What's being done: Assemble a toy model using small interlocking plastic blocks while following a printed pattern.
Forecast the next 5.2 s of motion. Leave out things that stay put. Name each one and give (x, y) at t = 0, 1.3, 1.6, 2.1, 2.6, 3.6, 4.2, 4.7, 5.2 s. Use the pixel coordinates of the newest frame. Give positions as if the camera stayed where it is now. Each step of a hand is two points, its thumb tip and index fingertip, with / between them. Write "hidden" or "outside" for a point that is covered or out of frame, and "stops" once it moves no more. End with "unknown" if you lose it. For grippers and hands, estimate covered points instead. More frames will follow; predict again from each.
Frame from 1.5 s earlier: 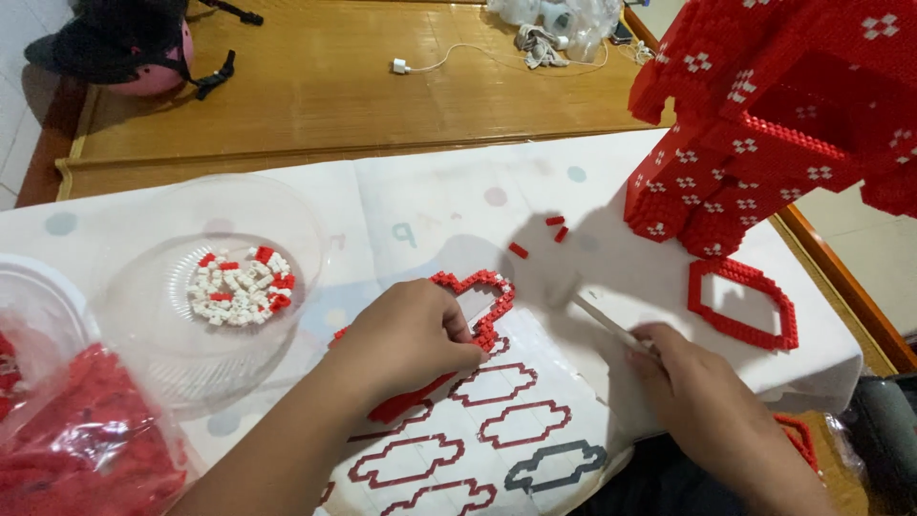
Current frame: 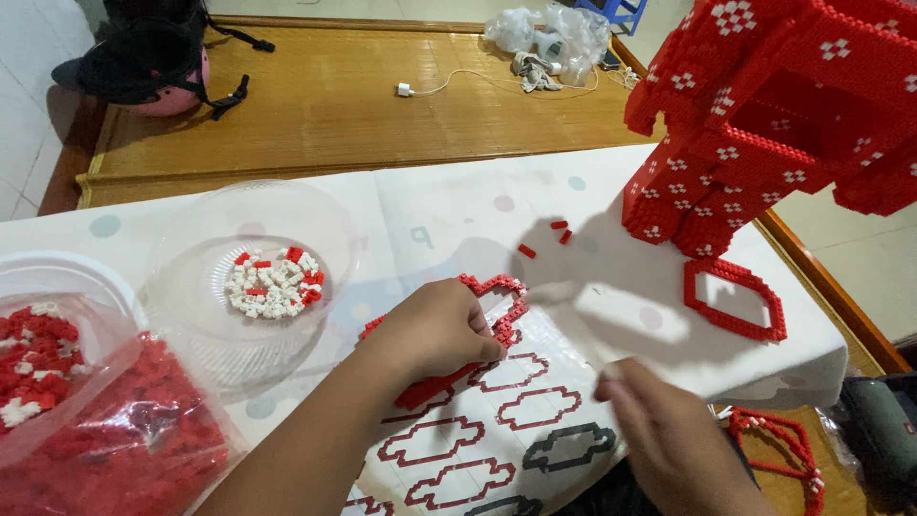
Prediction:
small white plastic hammer: (585, 348) (613, 285) (590, 278) hidden hidden hidden hidden hidden hidden
long red block ring with white accents: (456, 327) (455, 316) (452, 299) (440, 281) (428, 300) (417, 313) (418, 304) stops
small red brick: (526, 251) (526, 251) (526, 251) (526, 251) (518, 266) (498, 303) stops
left hand: (499, 354)/(475, 363) (491, 349)/(484, 357) (493, 336)/(480, 344) (496, 329)/(478, 332) (498, 334)/(487, 338) (496, 336)/(484, 331) (486, 335)/(470, 337) (479, 336)/(466, 342) (484, 309)/(490, 322)
right hand: (613, 389)/(601, 406) (648, 319)/(662, 337) (624, 303)/(641, 273) (525, 294)/(492, 229) (520, 273)/(497, 253) (499, 307)/(489, 297) (496, 311)/(487, 296) (508, 305)/(502, 288) (502, 306)/(495, 295)

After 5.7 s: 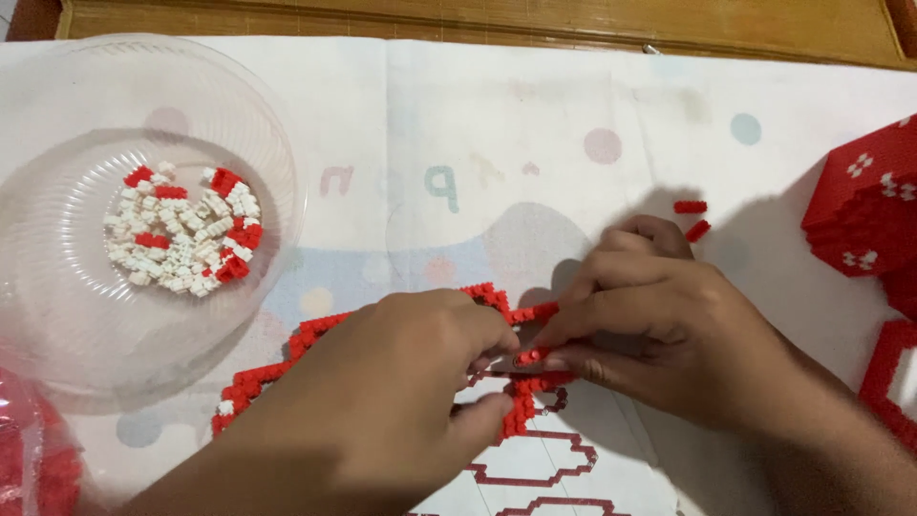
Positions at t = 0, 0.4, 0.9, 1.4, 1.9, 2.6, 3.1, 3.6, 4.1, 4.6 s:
left hand: (508, 397)/(515, 375) (500, 409)/(489, 401) (495, 403)/(497, 401) (486, 398)/(491, 402) (504, 355)/(476, 403) (496, 358)/(456, 399) (499, 363)/(502, 398) (501, 356)/(501, 402) (499, 352)/(499, 398) (495, 352)/(485, 406)
right hand: (540, 369)/(534, 347) (552, 379)/(543, 358) (541, 366)/(544, 352) (538, 368)/(542, 354) (537, 363)/(539, 355) (538, 359)/(539, 350) (535, 355)/(538, 353) (533, 368)/(529, 361) (530, 366)/(535, 373) (527, 369)/(531, 373)

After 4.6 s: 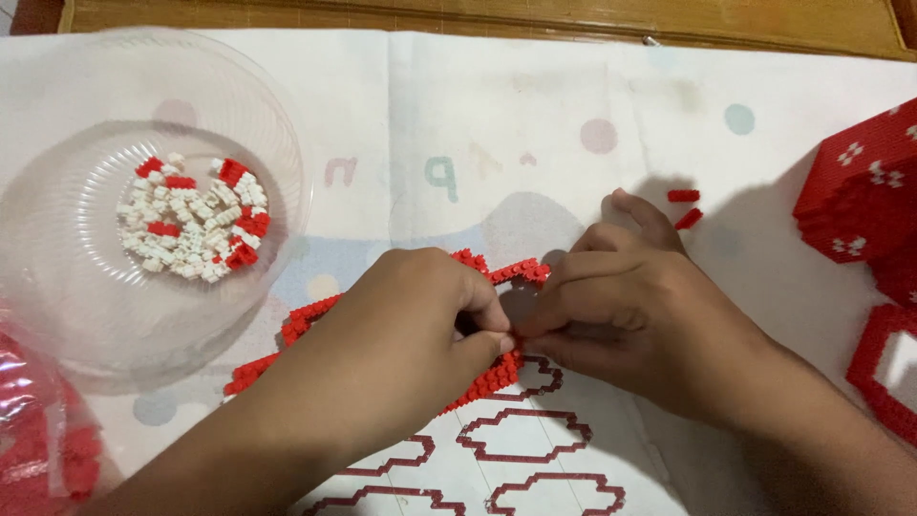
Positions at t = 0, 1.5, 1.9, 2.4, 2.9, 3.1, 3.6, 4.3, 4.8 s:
long red block ring with white accents: (390, 308) (395, 311) (357, 317) (332, 322) (340, 319) (364, 318) (367, 309) (384, 304) (370, 308)
small red brick: (516, 338) (639, 208) hidden hidden hidden hidden hidden hidden hidden
left hand: (494, 332)/(485, 382) (511, 334)/(482, 375) (504, 349)/(487, 347) (488, 360)/(488, 337) (504, 364)/(486, 348) (506, 363)/(496, 333) (500, 404)/(462, 375) (510, 385)/(462, 372) (510, 361)/(487, 382)
right hand: (524, 348)/(528, 352) (649, 219)/(643, 199) (570, 274)/(563, 253) (215, 159)/(253, 147) (202, 170)/(225, 161) (347, 192)/(361, 181) (588, 284)/(593, 283) (566, 310)/(577, 298) (525, 337)/(526, 329)

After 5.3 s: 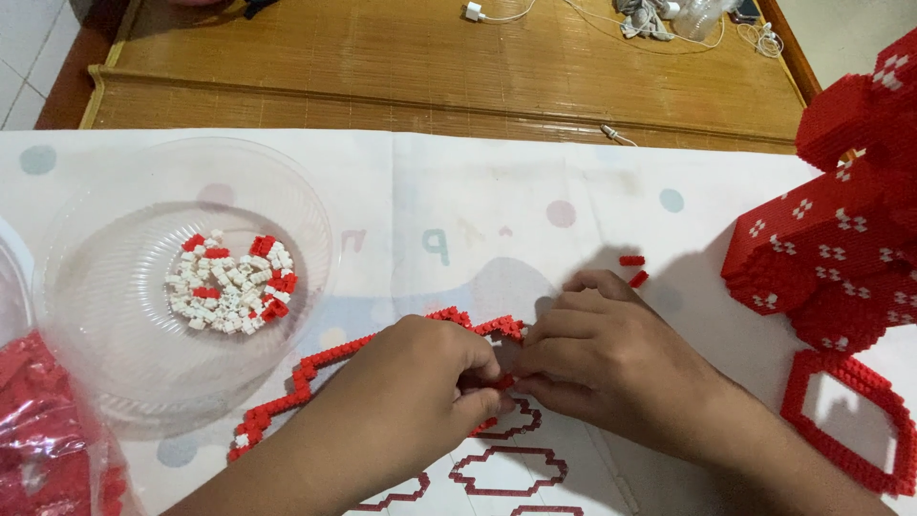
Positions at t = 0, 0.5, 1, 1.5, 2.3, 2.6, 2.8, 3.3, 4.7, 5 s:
long red block ring with white accents: (380, 358) (376, 357) (378, 359) (379, 358) (385, 354) (390, 355) (398, 352) (414, 390) (395, 394) (394, 394)
left hand: (500, 400)/(476, 418) (495, 400)/(479, 415) (469, 396)/(453, 419) (489, 403)/(464, 418) (500, 404)/(469, 411) (511, 408)/(491, 406) (502, 419)/(486, 412) (510, 445)/(494, 408) (511, 384)/(508, 426) (514, 395)/(502, 432)
right hand: (511, 379)/(514, 374) (513, 375)/(506, 368) (513, 361)/(510, 356) (512, 373)/(506, 370) (512, 380)/(510, 373) (582, 336)/(575, 306) (569, 321)/(563, 309) (532, 392)/(513, 372) (535, 406)/(530, 377) (532, 393)/(512, 325)

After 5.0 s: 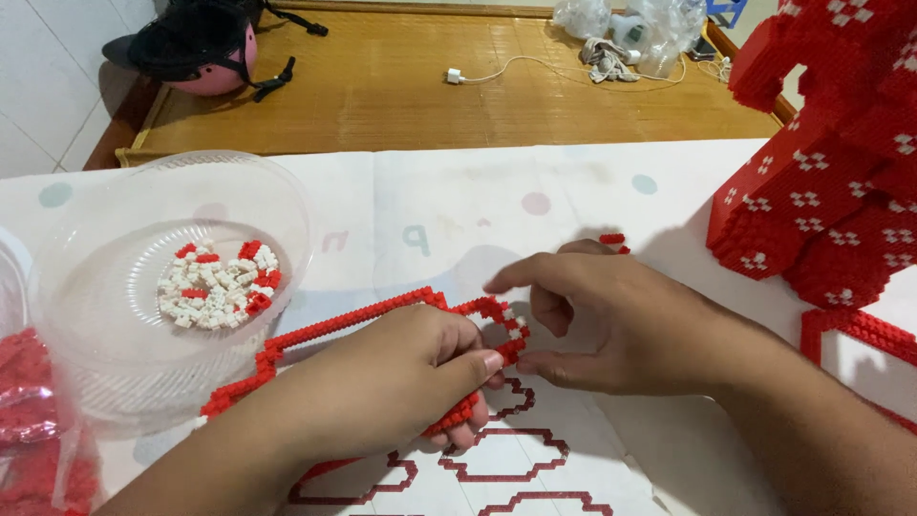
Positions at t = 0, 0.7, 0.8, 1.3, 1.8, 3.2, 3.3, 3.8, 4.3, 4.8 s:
long red block ring with white accents: (372, 365) (366, 367) (370, 370) (381, 361) (388, 369) (375, 360) (374, 361) (376, 378) (375, 380) (381, 388)
tiny white block: hidden hidden hidden (509, 364) (518, 380) (496, 345) (496, 346) (499, 359) (501, 363) (506, 377)
left hand: (497, 358)/(490, 401) (500, 357)/(484, 404) (499, 358)/(484, 403) (504, 386)/(481, 413) (507, 410)/(476, 393) (472, 363)/(464, 379) (473, 365)/(474, 372) (479, 379)/(475, 386) (480, 384)/(474, 392) (482, 396)/(473, 410)
right hand: (520, 363)/(491, 294) (511, 377)/(482, 302) (511, 379)/(482, 306) (526, 382)/(501, 310) (522, 402)/(507, 335) (501, 351)/(489, 340) (508, 348)/(496, 341) (543, 296)/(544, 295) (618, 244)/(615, 249) (616, 234)/(618, 235)

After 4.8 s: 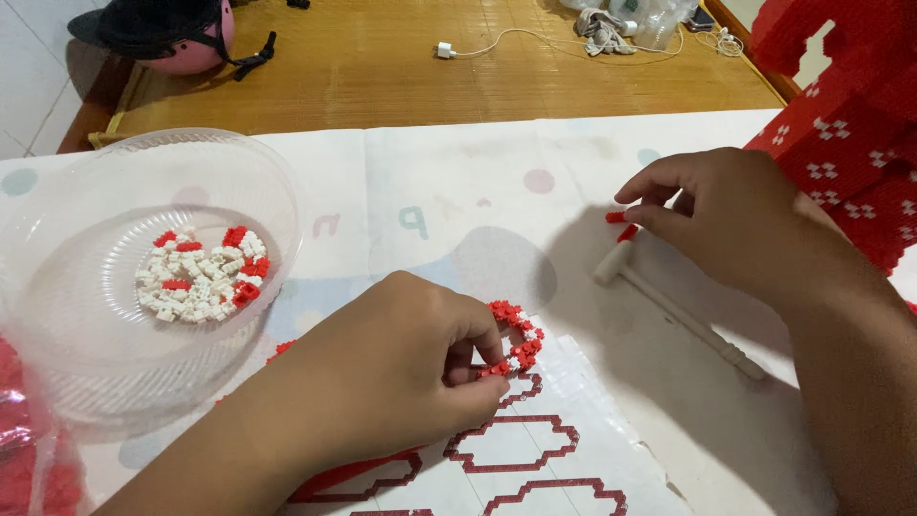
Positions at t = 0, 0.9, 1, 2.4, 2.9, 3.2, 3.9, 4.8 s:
long red block ring with white accents: (381, 377) (392, 394) (392, 394) (392, 394) (392, 394) (392, 394) (392, 394) (378, 382)
short red brick: hidden hidden hidden hidden hidden (526, 293) (538, 300) (561, 309)
left hand: (489, 383)/(479, 398) (349, 212)/(333, 222) (295, 202)/(281, 198) (193, 266)/(227, 261) (507, 270)/(515, 257) (521, 300)/(525, 264) (526, 293)/(519, 284) (496, 377)/(451, 415)
right hand: (623, 210)/(624, 211) (581, 277)/(598, 275) (576, 276)/(593, 269) (574, 288)/(566, 282) (539, 287)/(540, 252) (530, 298)/(552, 274) (532, 308)/(542, 296) (576, 321)/(565, 306)

